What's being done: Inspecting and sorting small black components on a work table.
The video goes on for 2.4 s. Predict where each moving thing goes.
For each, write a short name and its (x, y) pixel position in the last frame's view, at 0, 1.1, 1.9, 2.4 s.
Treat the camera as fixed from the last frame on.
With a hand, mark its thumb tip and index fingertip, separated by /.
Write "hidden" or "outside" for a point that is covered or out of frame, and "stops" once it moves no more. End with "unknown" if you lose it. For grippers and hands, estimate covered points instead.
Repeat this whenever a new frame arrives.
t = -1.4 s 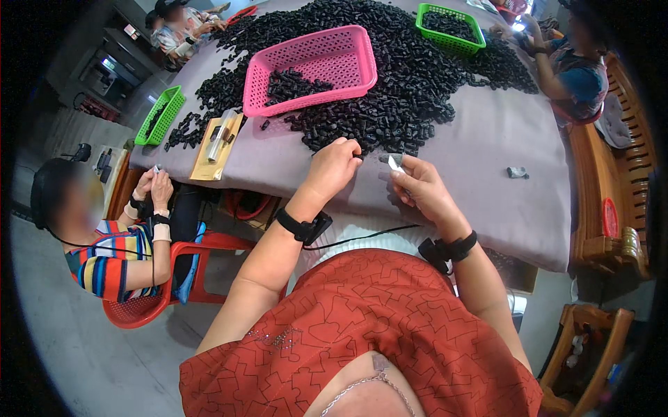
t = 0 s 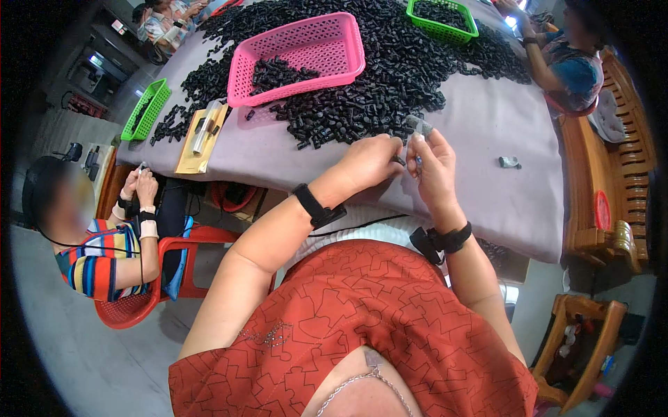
small black plastic component: (400, 161) (362, 158) (364, 168) (362, 164)
small silver trimming blade: (422, 130) (375, 167) stops
left hand: (398, 166)/(397, 152) (354, 153)/(358, 156) (357, 161)/(367, 162) (354, 159)/(365, 155)
right hand: (416, 134)/(413, 138) (375, 170)/(368, 142) (370, 175)/(359, 159) (372, 172)/(361, 151)

